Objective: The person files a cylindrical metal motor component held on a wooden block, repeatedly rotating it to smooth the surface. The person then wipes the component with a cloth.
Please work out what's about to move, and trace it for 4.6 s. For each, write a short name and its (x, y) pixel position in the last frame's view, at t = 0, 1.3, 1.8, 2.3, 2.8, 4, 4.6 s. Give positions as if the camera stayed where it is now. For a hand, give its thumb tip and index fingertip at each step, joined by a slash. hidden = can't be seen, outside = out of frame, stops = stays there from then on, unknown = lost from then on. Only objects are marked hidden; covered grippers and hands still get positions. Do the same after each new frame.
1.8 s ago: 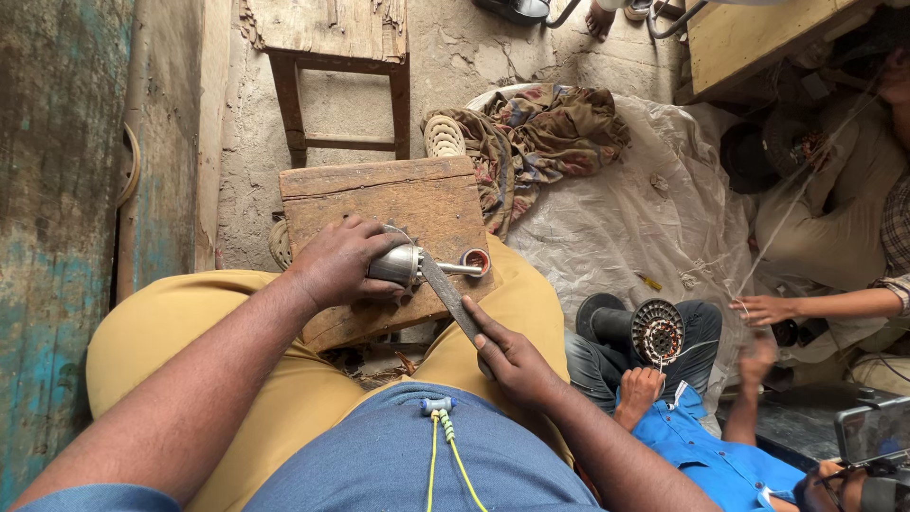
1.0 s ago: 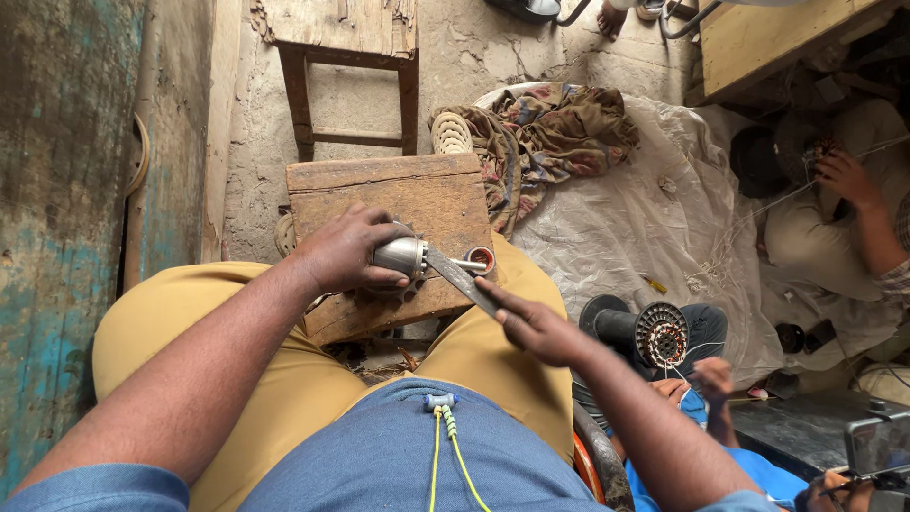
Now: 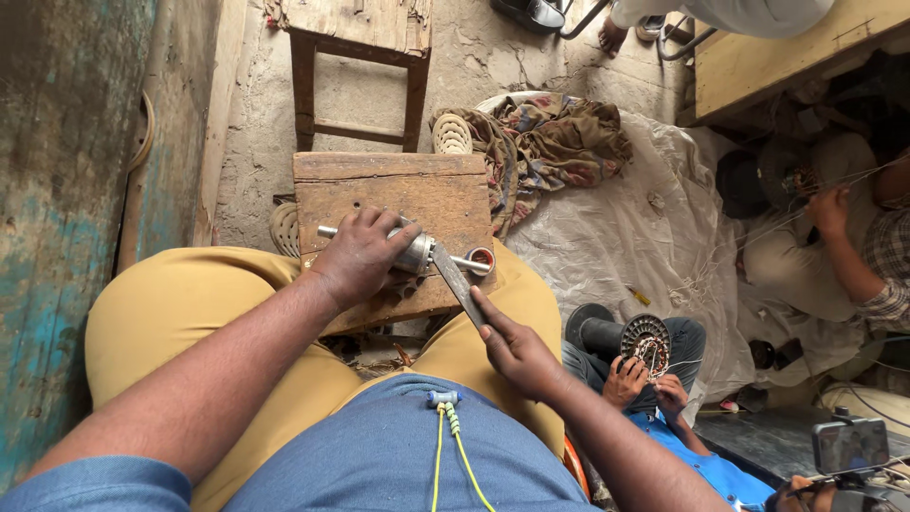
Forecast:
cylindrical metal motor rotor with shaft: (408, 250) (410, 252) (411, 253) (412, 253) (422, 236) stops
flat metal hand file: (464, 292) (476, 291) (476, 296) (474, 298) (470, 282) (490, 291) (470, 283)
left hand: (400, 284)/(416, 229) (403, 286)/(423, 233) (400, 285)/(421, 235) (407, 285)/(420, 233) (431, 262)/(414, 213) (423, 266)/(416, 217) (425, 270)/(415, 222)
right hand: (481, 334)/(473, 288) (504, 326)/(487, 287) (500, 332)/(481, 289) (497, 322)/(479, 291) (477, 312)/(479, 272) (505, 338)/(505, 299) (481, 318)/(482, 275)

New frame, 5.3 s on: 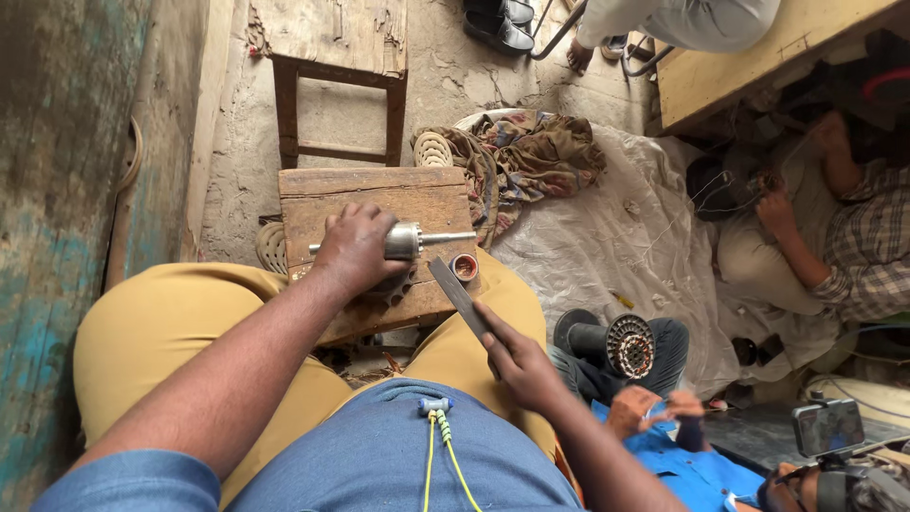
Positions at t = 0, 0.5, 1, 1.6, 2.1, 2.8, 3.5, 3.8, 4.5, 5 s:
cylindrical metal motor rotor with shaft: (398, 242) (396, 246) (401, 249) (401, 248) (400, 245) (399, 246) (392, 248) (391, 247) (397, 250) (377, 248)
flat metal hand file: (462, 302) (484, 296) (459, 271) (462, 247) (445, 221) (431, 196) (527, 283) (499, 282) (501, 291) (484, 296)
left hand: (407, 271)/(391, 225) (405, 274)/(383, 236) (411, 277)/(387, 220) (404, 278)/(389, 222) (405, 274)/(389, 219) (406, 273)/(389, 218) (380, 292)/(354, 223) (370, 288)/(336, 223) (384, 282)/(373, 230) (365, 286)/(348, 233)
right hand: (484, 339)/(476, 301) (496, 340)/(497, 300) (474, 313)/(477, 271) (479, 289)/(483, 247) (458, 264)/(465, 225) (446, 240)/(454, 199) (532, 321)/(547, 281) (508, 325)/(521, 279) (512, 334)/(526, 289) (491, 332)/(499, 291)

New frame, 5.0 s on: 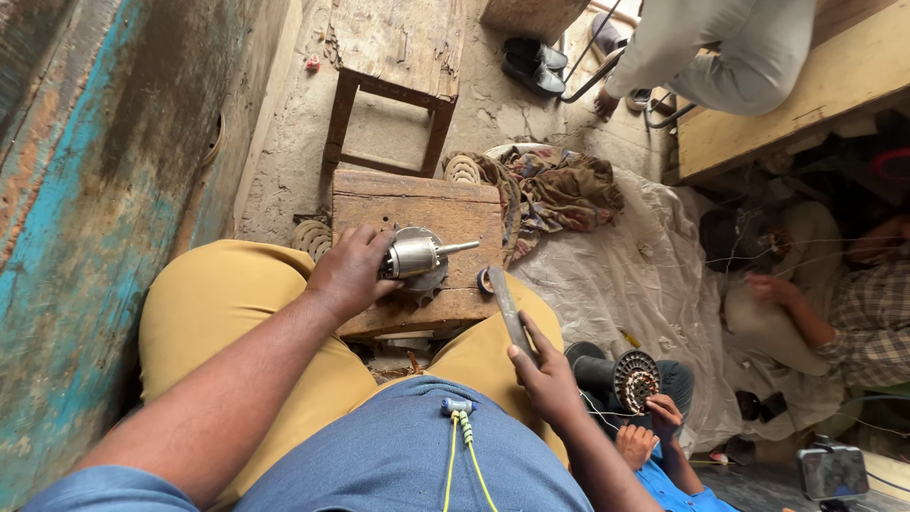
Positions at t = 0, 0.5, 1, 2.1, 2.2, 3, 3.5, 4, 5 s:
flat metal hand file: (512, 317) (452, 264) (448, 263) (448, 263) (448, 263) (448, 263) (448, 263) (448, 263) (457, 276)
left hand: (396, 290)/(388, 237) (408, 284)/(383, 231) (404, 282)/(378, 240) (405, 285)/(378, 242) (409, 282)/(383, 242) (415, 291)/(381, 246) (419, 287)/(401, 267) (415, 273)/(383, 239) (421, 299)/(388, 238)
right hand: (510, 352)/(521, 314) (443, 295)/(450, 264) (424, 307)/(422, 251) (405, 214)/(444, 165) (416, 210)/(453, 160) (396, 183)/(431, 139) (361, 240)/(382, 175) (477, 246)/(491, 226) (448, 297)/(467, 261)

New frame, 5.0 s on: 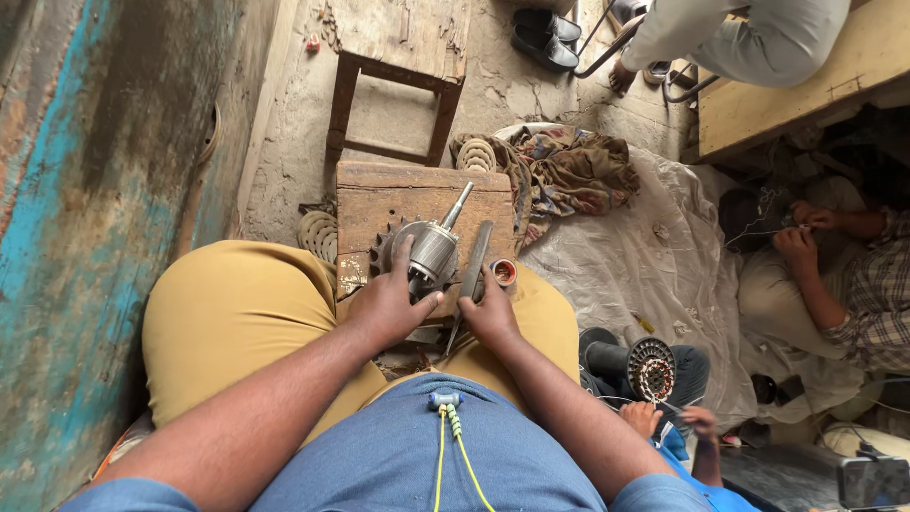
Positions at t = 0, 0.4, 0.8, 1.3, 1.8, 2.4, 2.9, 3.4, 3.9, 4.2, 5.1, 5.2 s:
flat metal hand file: (472, 274) (499, 280) (454, 276) (451, 281) (437, 199) (441, 252) (437, 249) (439, 222) (436, 263) (434, 252) (420, 253) (422, 235)
left hand: (437, 300)/(401, 238) (439, 296)/(400, 230) (439, 297)/(399, 232) (419, 259)/(418, 290) (421, 266)/(431, 298) (423, 270)/(429, 298) (422, 267)/(429, 300) (420, 268)/(429, 298) (422, 270)/(431, 305) (415, 267)/(433, 304) (407, 269)/(424, 293) (407, 269)/(427, 306)
right hand: (463, 295)/(481, 258) (512, 305)/(504, 281) (473, 318)/(469, 296) (469, 330)/(462, 293) (455, 256)/(453, 222) (457, 296)/(450, 260) (453, 293)/(447, 256) (456, 280)/(453, 248) (451, 289)/(439, 251) (449, 292)/(442, 251) (441, 287)/(431, 247) (446, 286)/(435, 247)

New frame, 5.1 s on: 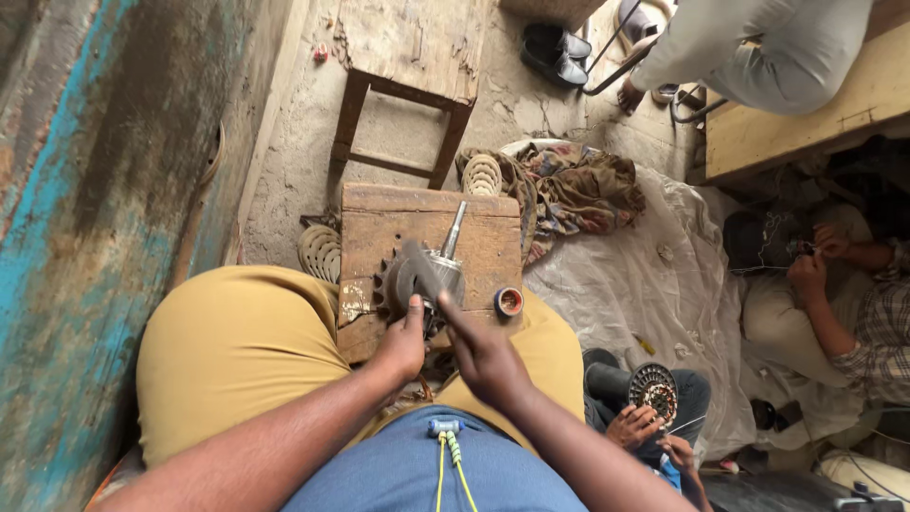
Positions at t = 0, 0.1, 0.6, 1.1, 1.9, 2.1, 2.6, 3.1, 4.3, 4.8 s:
flat metal hand file: (434, 287) (435, 267) (436, 232) (432, 229) (439, 228) (434, 284) (418, 273) (412, 264) (486, 286) (455, 303)
right hand: (452, 319)/(444, 277) (456, 316)/(447, 276) (452, 284)/(446, 246) (449, 281)/(444, 243) (453, 278)/(449, 240) (451, 324)/(442, 282) (443, 321)/(423, 278) (445, 320)/(425, 279) (498, 329)/(496, 300) (476, 338)/(473, 297)

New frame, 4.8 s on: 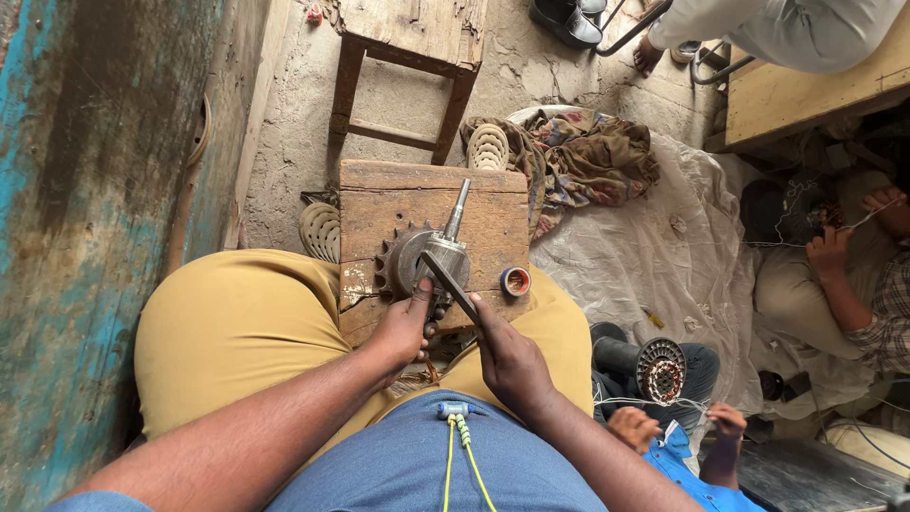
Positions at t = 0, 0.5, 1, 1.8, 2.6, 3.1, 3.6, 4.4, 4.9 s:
flat metal hand file: (458, 296) (449, 273) (446, 243) (442, 249) (443, 262) (433, 236) (430, 227) (433, 244) (432, 252)
right hand: (479, 331)/(476, 289) (472, 316)/(470, 274) (468, 288)/(468, 247) (465, 294)/(466, 253) (465, 306)/(464, 259) (462, 290)/(461, 244) (458, 281)/(458, 235) (460, 294)/(458, 248) (460, 295)/(459, 253)

